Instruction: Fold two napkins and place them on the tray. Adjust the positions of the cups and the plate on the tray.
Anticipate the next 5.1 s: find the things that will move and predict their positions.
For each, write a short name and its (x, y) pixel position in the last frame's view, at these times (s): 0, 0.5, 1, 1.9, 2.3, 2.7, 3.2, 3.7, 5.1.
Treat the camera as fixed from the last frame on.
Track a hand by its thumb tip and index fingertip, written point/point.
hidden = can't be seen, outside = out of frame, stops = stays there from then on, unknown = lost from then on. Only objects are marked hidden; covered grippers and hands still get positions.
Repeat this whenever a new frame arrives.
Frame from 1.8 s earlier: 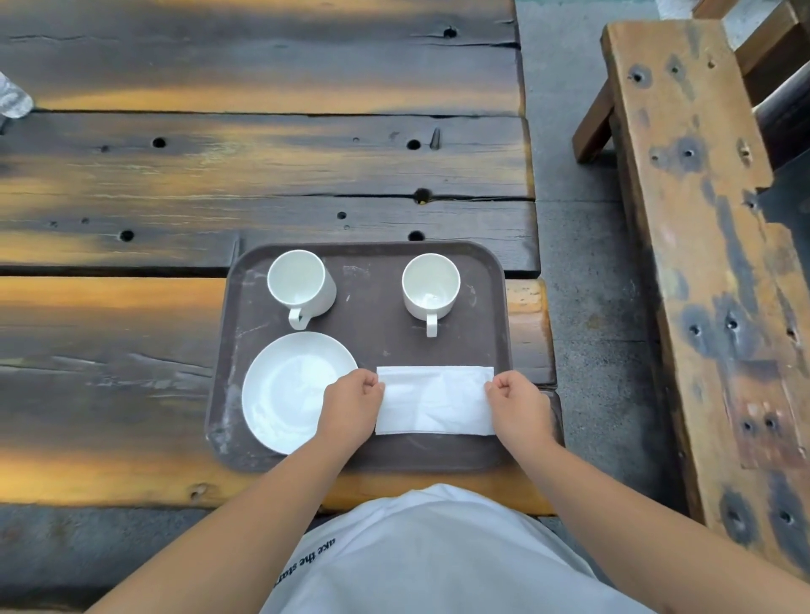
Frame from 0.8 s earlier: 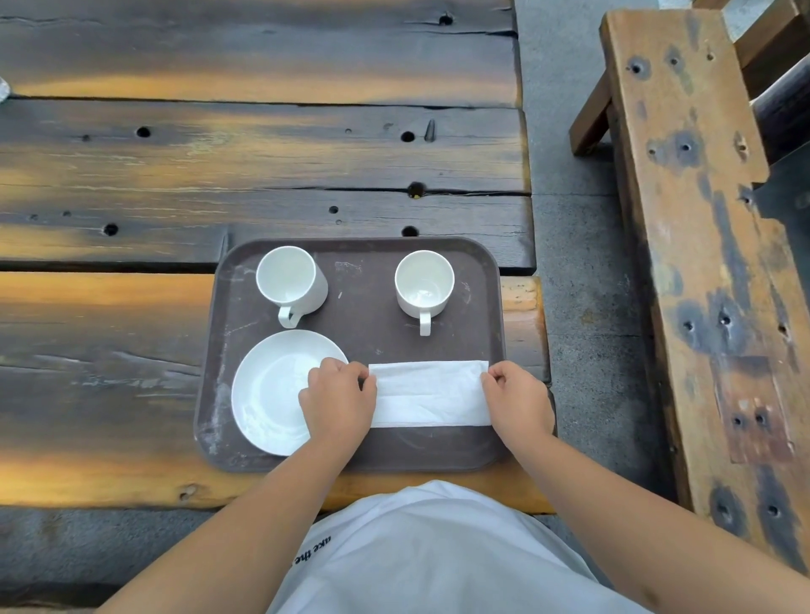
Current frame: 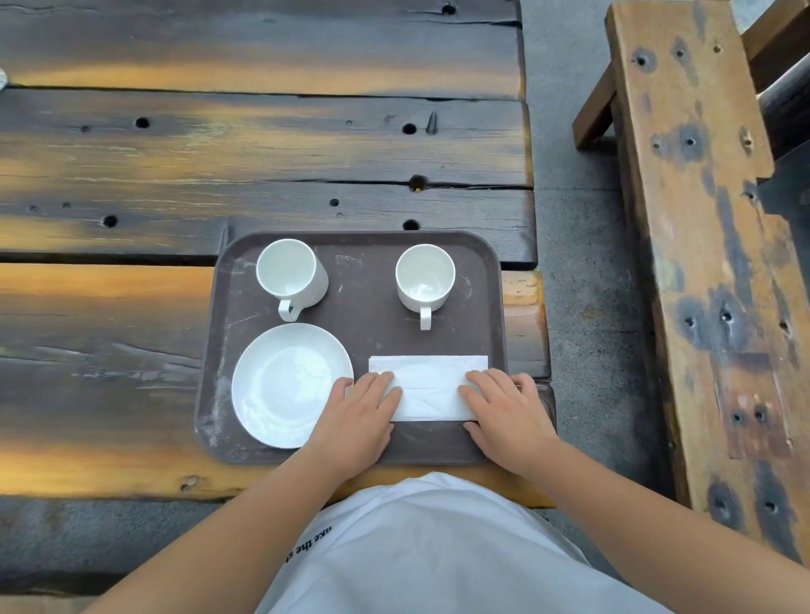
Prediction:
left hand: (381, 431)/(388, 397) (376, 431)/(383, 407) (369, 424)/(373, 420) (332, 404)/(296, 330) (264, 334)/(238, 272) (270, 303)/(257, 233) (282, 301)/(281, 249) (265, 305)/(262, 233) (415, 300)/(406, 260)
right hand: (474, 430)/(472, 399) (486, 419)/(483, 419) (486, 422)/(485, 423) (384, 431)/(408, 342) (320, 358)/(346, 287) (309, 306)/(321, 242) (293, 295)/(299, 258) (314, 307)/(319, 227) (429, 301)/(443, 259)

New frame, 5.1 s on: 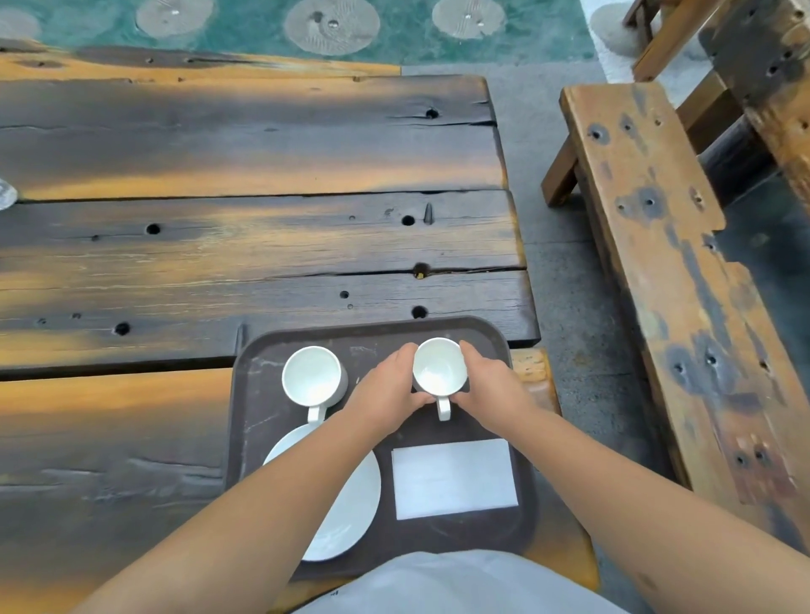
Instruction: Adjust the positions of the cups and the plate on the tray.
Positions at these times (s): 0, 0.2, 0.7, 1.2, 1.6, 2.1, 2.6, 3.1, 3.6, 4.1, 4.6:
round white plate: (339, 504) (339, 504) (339, 504) (339, 504) (339, 504) (320, 492) stops
left hand: (436, 395)/(423, 355) (435, 395)/(423, 354) (435, 395)/(424, 355) (423, 397)/(399, 340) (350, 439)/(344, 394) (260, 497)/(260, 475) (258, 494)/(267, 489) (263, 490)/(258, 476) (364, 499)/(363, 474) (386, 528)/(389, 536) (377, 533)/(391, 532)
right hand: (448, 393)/(458, 350) (448, 392)/(458, 348) (451, 391)/(460, 337) (490, 399)/(483, 334) (416, 445)/(415, 387) (375, 498)/(383, 490) (385, 484)/(389, 494) (389, 478)/(393, 494) (465, 496)/(468, 485) (511, 501)/(511, 503) (541, 534)/(528, 528)

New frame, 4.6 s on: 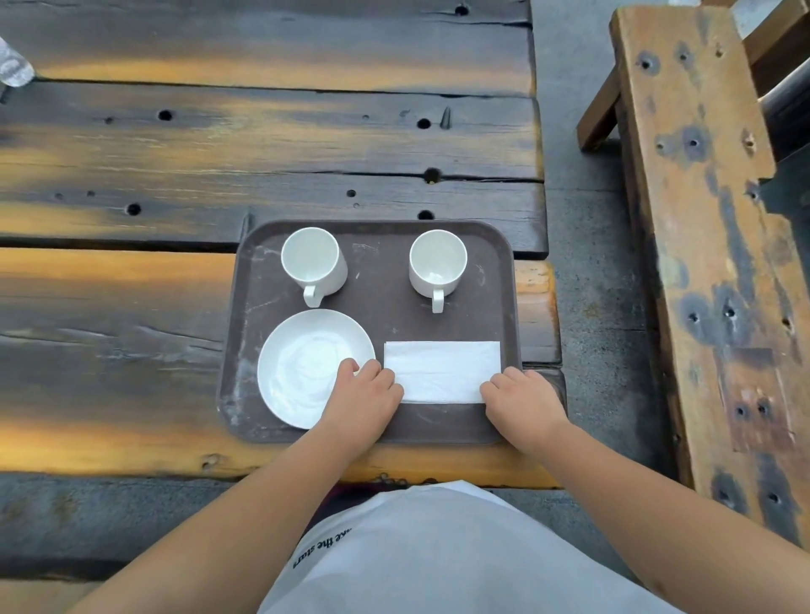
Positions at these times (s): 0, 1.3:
left hand: (363, 408)/(377, 409) (400, 400)/(424, 365)
right hand: (521, 428)/(508, 418) (474, 403)/(464, 366)

